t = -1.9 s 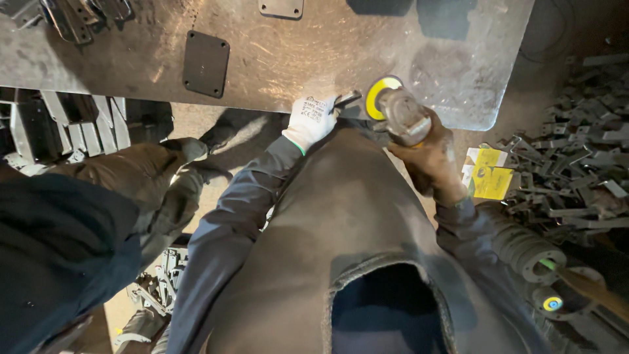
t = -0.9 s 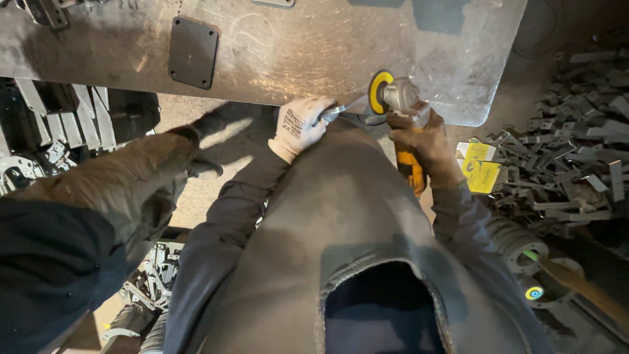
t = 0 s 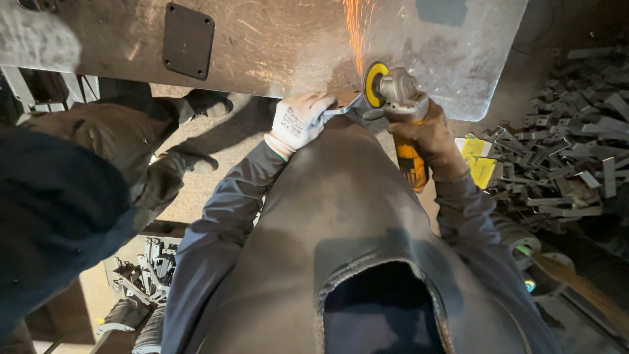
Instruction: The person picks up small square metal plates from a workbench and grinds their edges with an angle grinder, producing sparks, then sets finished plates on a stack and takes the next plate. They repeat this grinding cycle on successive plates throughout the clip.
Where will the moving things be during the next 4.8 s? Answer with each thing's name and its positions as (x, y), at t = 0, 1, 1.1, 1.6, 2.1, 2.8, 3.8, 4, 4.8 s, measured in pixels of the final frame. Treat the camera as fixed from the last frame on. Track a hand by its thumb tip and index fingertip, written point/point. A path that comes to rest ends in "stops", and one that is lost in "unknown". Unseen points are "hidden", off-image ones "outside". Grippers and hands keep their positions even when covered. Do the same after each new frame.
angle grinder with yellow disc: (403, 113) (415, 108) (414, 109) (413, 106) (413, 88) (393, 69) (428, 101) (425, 102) (412, 85)
square metal plate with corner holes: (340, 106) (302, 110) (302, 113) (293, 109) (277, 96) (268, 119) (256, 115) (266, 107) (258, 74)
left hand: (327, 113)/(334, 96) (264, 80)/(313, 60) (264, 88)/(309, 69) (295, 115)/(301, 101) (235, 66)/(256, 57) (238, 101)/(271, 67) (223, 85)/(248, 87) (250, 72)/(258, 85) (242, 72)/(255, 75)
right hand: (392, 129)/(395, 103) (400, 124)/(408, 101) (400, 124)/(407, 100) (401, 123)/(409, 97) (389, 86)/(394, 68) (356, 61)/(358, 38) (413, 107)/(421, 84) (409, 107)/(419, 83) (397, 101)/(408, 79)

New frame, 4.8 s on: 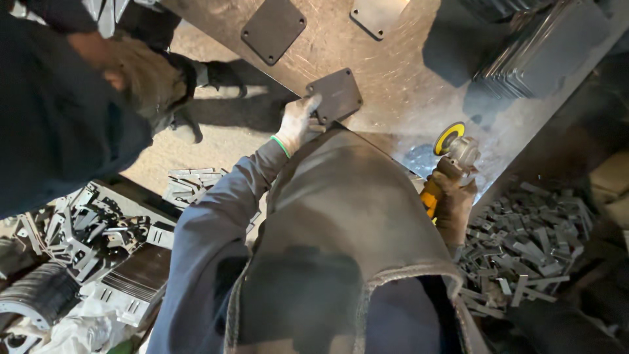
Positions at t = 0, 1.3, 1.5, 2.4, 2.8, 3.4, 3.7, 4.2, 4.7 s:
square metal plate with corner holes: (334, 96) (356, 107) (355, 107) (379, 114) (379, 120) (368, 123) (355, 122) (343, 125) (346, 102)
left hand: (324, 89)/(329, 95) (350, 109)/(352, 97) (359, 109)/(358, 99) (366, 115)/(372, 103) (363, 121)/(367, 109) (361, 112)/(361, 108) (345, 74)/(363, 97) (334, 75)/(359, 98) (344, 90)/(340, 79)

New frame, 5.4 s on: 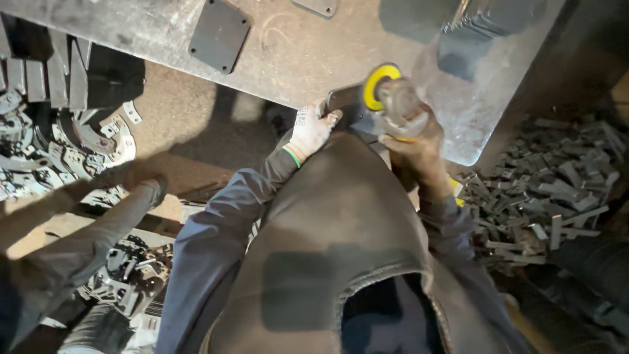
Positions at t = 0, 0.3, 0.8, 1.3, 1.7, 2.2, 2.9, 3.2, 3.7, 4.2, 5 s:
angle grinder with yellow disc: (403, 116) (381, 113) (417, 124) (395, 127) (406, 131) (410, 138) (421, 135) (425, 129) (414, 99) (405, 78) (392, 61)
square metal plate with corner holes: (349, 104) (345, 118) (355, 116) (341, 115) (346, 115) (336, 117) (294, 136) (305, 150) (279, 107) (293, 4) outside
left hand: (344, 106)/(340, 97) (349, 119)/(343, 113) (342, 122)/(338, 112) (331, 125)/(341, 102) (332, 126)/(344, 108) (321, 119)/(324, 113) (275, 92)/(308, 94) (276, 121)/(316, 102) (249, 93)/(277, 80) outside outside
right hand: (382, 137)/(409, 104) (364, 137)/(392, 95) (396, 135)/(408, 119) (379, 152)/(402, 115) (387, 146)/(402, 119) (395, 150)/(405, 133) (408, 146)/(418, 126) (415, 143)/(421, 126) (398, 113)/(407, 100) (383, 90)/(395, 78) (369, 79)/(383, 69)

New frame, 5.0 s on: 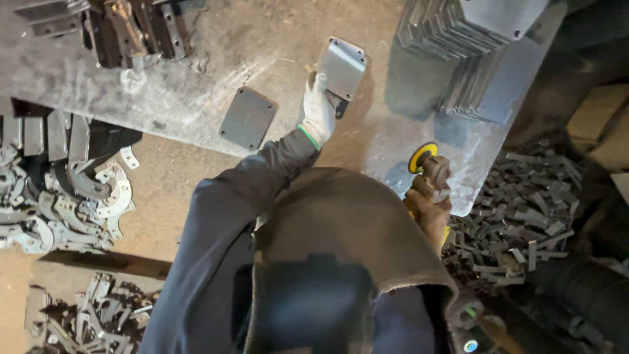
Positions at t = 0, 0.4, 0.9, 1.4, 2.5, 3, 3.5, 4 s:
angle grinder with yellow disc: (430, 180) (433, 184) (433, 189) (440, 208) (442, 224) (426, 211) (417, 204) (417, 203)
square metal plate with corner holes: (342, 69) (345, 103) stops
square metal plate with corner holes: (248, 118) (248, 118) (263, 116) (279, 145) (330, 157) (358, 164) (353, 164) (351, 163)
left hand: (328, 55)/(336, 54) (313, 121)/(292, 90) (277, 141)/(248, 116) (297, 188)/(281, 162) (344, 178)/(336, 169) (365, 183)/(380, 173) stops
right hand: (411, 192)/(422, 185) (415, 196)/(421, 196) (418, 201)/(428, 194) (427, 220)/(435, 206) (428, 231)/(430, 225) (410, 225)/(423, 203) (403, 216)/(417, 192) (404, 217)/(420, 189)

